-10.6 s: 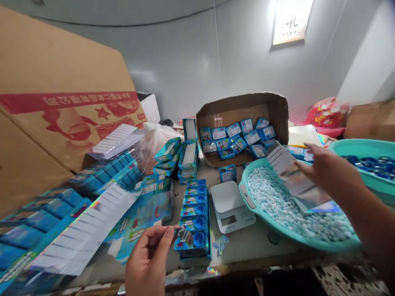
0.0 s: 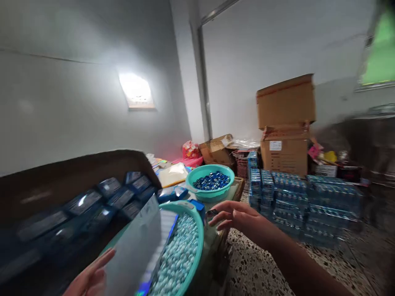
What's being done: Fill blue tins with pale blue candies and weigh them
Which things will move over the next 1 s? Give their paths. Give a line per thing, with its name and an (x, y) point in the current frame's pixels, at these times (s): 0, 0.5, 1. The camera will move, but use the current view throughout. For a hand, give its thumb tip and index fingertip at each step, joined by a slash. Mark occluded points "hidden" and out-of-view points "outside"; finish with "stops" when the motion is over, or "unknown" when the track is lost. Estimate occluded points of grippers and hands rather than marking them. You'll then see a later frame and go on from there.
right hand: (233, 215)/(215, 214) outside unknown

